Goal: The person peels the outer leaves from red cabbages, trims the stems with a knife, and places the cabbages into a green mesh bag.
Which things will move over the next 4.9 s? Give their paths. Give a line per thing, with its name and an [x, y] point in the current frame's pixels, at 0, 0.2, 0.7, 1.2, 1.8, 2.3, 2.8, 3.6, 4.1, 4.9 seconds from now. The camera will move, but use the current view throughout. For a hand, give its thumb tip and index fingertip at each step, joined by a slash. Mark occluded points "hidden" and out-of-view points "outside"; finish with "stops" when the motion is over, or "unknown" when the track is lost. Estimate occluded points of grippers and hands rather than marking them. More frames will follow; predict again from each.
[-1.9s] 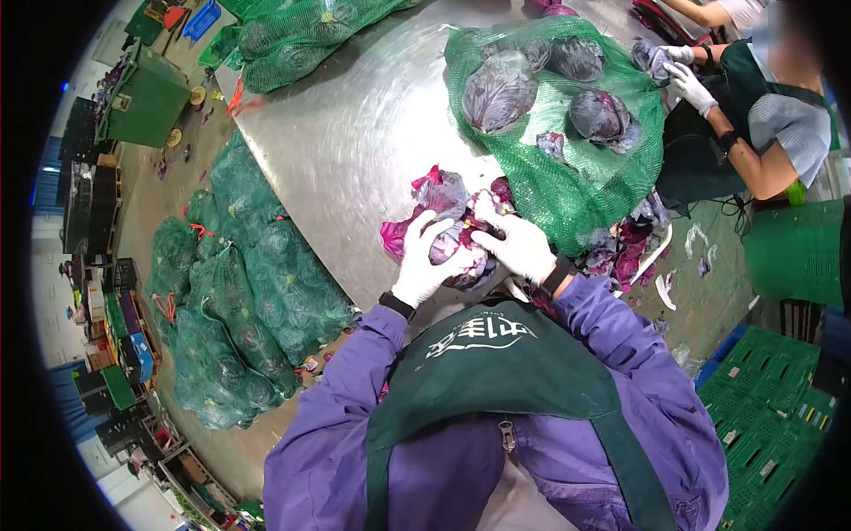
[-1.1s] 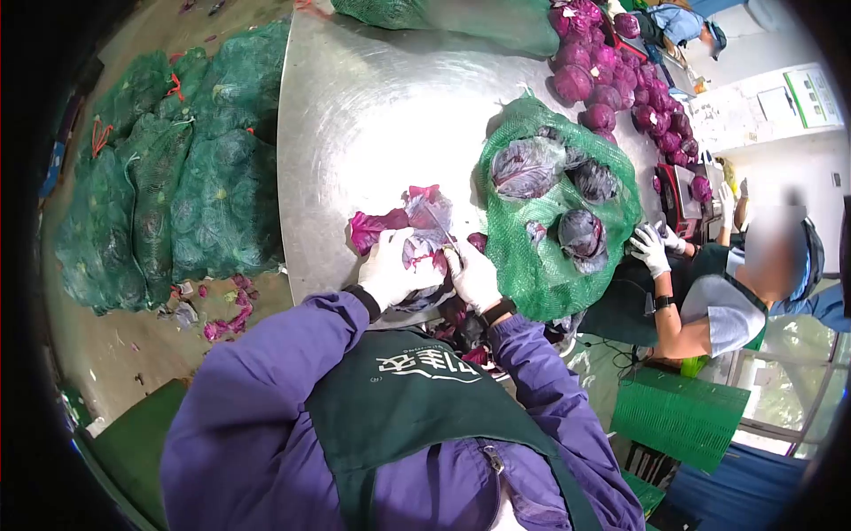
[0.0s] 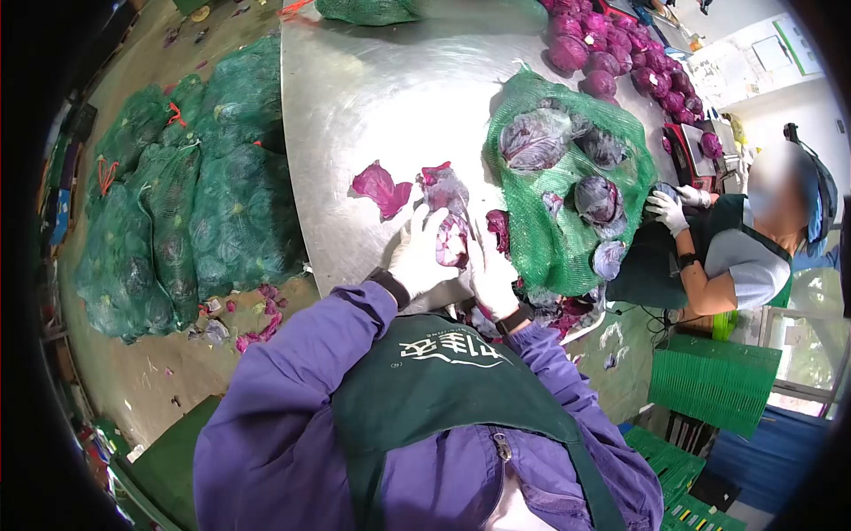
red cabbage: [448, 240] [452, 240] [405, 242] [440, 247] [430, 248] [446, 254] [451, 245] [454, 254] [460, 262] [447, 272]
curved trimming knife: [469, 223] [476, 214] [529, 256] [480, 237] [471, 230] [479, 245] [473, 219] [485, 221] [491, 223] hidden
left hand: [455, 272]/[441, 211] [460, 270]/[446, 211] [414, 275]/[388, 214] [452, 282]/[432, 220] [431, 281]/[414, 214] [430, 276]/[448, 225] [454, 277]/[449, 213] [460, 284]/[446, 222] [459, 289]/[451, 228] [429, 305]/[442, 240]
right hand: [471, 250]/[478, 226] [474, 232]/[479, 223] [506, 273]/[522, 260] [466, 259]/[466, 255] [459, 248]/[461, 247] [483, 258]/[485, 240] [472, 231]/[473, 224] [471, 258]/[477, 237] [481, 244]/[484, 242] [450, 281]/[465, 244]

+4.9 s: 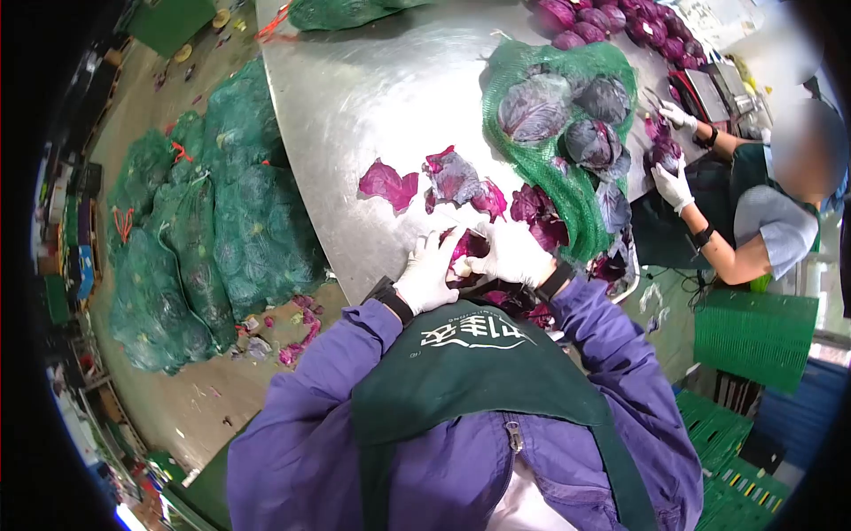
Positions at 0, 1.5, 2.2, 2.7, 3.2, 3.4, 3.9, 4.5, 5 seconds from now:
red cabbage: [464, 258] [428, 259] [436, 256] [450, 238] [444, 227] [444, 225] [423, 242] [446, 236] [447, 238]
curved trimming knife: hidden [478, 229] [470, 250] [482, 230] [466, 215] [463, 219] [456, 228] [453, 204] [446, 206]
left hand: [452, 293]/[455, 226] [422, 260]/[411, 228] [426, 247]/[424, 224] [446, 251]/[415, 212] [455, 250]/[429, 194] [454, 250]/[430, 194] [433, 274]/[400, 215] [450, 264]/[430, 196] [446, 269]/[434, 199]
right hand: [467, 267]/[478, 227] [465, 235]/[468, 220] [462, 267]/[465, 257] [492, 246]/[491, 218] [465, 228]/[473, 201] [459, 215]/[460, 199] [453, 233]/[455, 218] [458, 225]/[458, 211] [452, 236]/[456, 223]

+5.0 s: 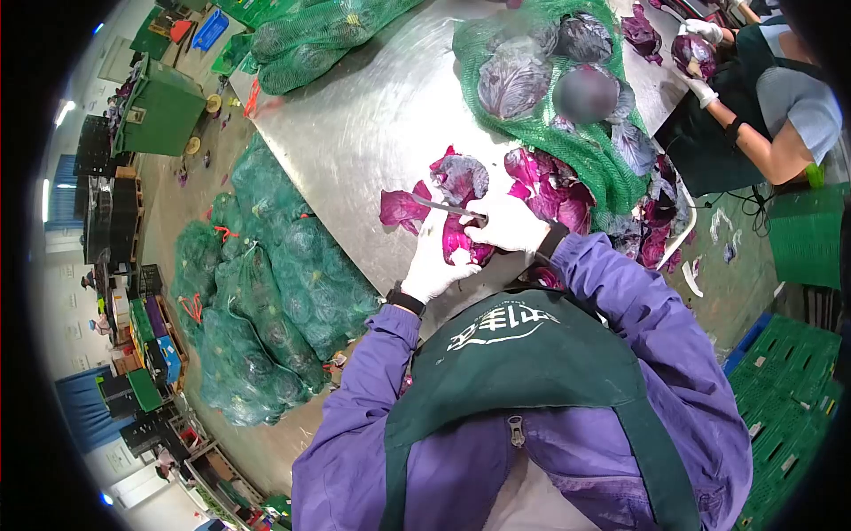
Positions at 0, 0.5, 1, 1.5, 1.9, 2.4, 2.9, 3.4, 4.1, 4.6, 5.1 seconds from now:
red cabbage: [465, 239] [455, 242] [449, 263] [442, 245] [458, 257] [444, 253] [439, 260] [451, 247] [447, 239] [465, 287] [467, 295]
curved trimming knife: [452, 210] [500, 193] [484, 223] [469, 223] [491, 212] [504, 218] [495, 229] [453, 214] [490, 218] [480, 283] [516, 219]
left hand: [475, 268]/[442, 206] [470, 261]/[440, 220] [467, 277]/[428, 241] [448, 255]/[414, 226] [475, 297]/[425, 220] [432, 281]/[422, 221] [396, 252]/[433, 231] [416, 229]/[441, 220] [444, 251]/[429, 226] [448, 317]/[455, 247] [458, 329]/[466, 253]
right hand: [467, 237]/[469, 222] [491, 210]/[498, 204] [502, 246]/[499, 234] [490, 245]/[492, 236] [483, 225]/[476, 203] [488, 242]/[476, 225] [475, 254]/[470, 234] [465, 259]/[459, 224] [488, 250]/[480, 229] [514, 284]/[479, 238] [528, 247]/[519, 211]

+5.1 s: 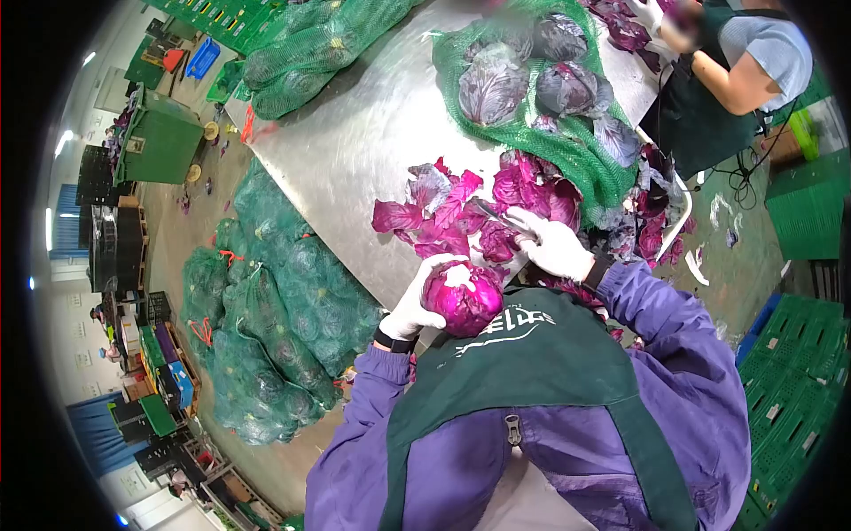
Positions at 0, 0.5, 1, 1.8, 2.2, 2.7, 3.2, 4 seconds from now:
red cabbage: [463, 297] [494, 155] outside outside outside outside hidden hidden
red cabbage: [492, 88] [492, 88] [492, 88] [445, 176] [434, 260] [426, 288] [474, 248] [460, 232]
curved trimming knife: [503, 219] [520, 105] hidden hidden [443, 200] [519, 209] [588, 221] hidden
bunch of loose cabbage leaves: [452, 212] [452, 212] [452, 212] [452, 212] [452, 212] [491, 223] hidden hidden
left hand: [449, 326]/[455, 255] [446, 196]/[442, 152] [402, 181]/[399, 175] [424, 148]/[449, 142] [437, 283]/[405, 231] [442, 306]/[397, 272] [480, 281]/[463, 227] [465, 256]/[441, 215]
right hand: [517, 246]/[505, 211] [533, 118]/[505, 141] outside [486, 123]/[490, 123] [445, 230]/[441, 213] [512, 235]/[503, 202] [579, 263]/[580, 245] [490, 240]/[491, 239]

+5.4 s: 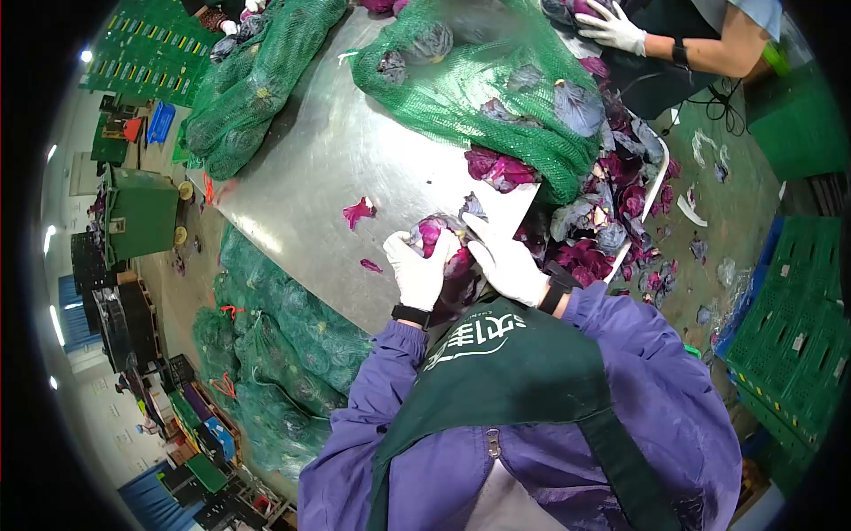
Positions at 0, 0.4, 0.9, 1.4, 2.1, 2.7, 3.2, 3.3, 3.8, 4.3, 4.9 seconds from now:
red cabbage: [440, 246] [437, 246] [423, 265] [419, 253] [446, 242] [424, 275] [429, 262] [425, 267] [422, 274] [425, 272] [418, 277]
curved trimming knife: [460, 223] [438, 223] [435, 222] [433, 220] [461, 184] hidden hidden hidden [427, 241] [414, 248] [431, 225]
left hand: [449, 240]/[407, 228] [445, 238]/[418, 219] [410, 271]/[389, 257] [415, 245]/[388, 243] [454, 239]/[425, 223] [421, 276]/[397, 259] [427, 253]/[402, 249] [425, 259]/[401, 255] [426, 271]/[396, 250] [434, 269]/[405, 245] [411, 273]/[394, 256]
right hand: [475, 248]/[471, 220] [454, 240]/[459, 212] [511, 195]/[515, 184] [453, 247]/[450, 213] [462, 217]/[466, 208] [456, 237]/[469, 196] [450, 242]/[460, 238] [471, 223]/[477, 221] [426, 260]/[422, 240] [439, 253]/[439, 243] [436, 258]/[447, 260]

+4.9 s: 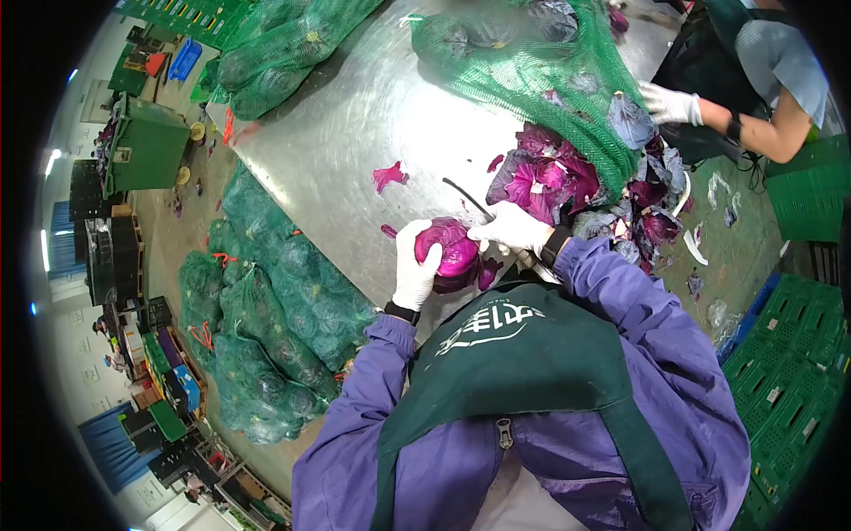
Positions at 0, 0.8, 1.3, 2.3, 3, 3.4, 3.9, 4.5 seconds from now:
red cabbage: [447, 252] [448, 255] [428, 247] [440, 226] [435, 231] [444, 232] [430, 235] [430, 235]
curved trimming knife: [472, 202] [436, 217] [447, 211] [466, 199] [433, 222] [428, 218] [420, 212] [411, 206]
left hand: [440, 247]/[426, 226] [440, 253]/[435, 227] [404, 243]/[403, 228] [429, 224]/[409, 207] [409, 216]/[408, 216] [416, 216]/[407, 213] [417, 228]/[401, 220] [431, 226]/[413, 210]
right hand: [472, 236]/[479, 240] [456, 237]/[451, 223] [480, 188]/[479, 172] [476, 214]/[465, 190] [448, 234]/[450, 196] [456, 213]/[461, 190] [454, 203]/[464, 188] [434, 231]/[428, 203]

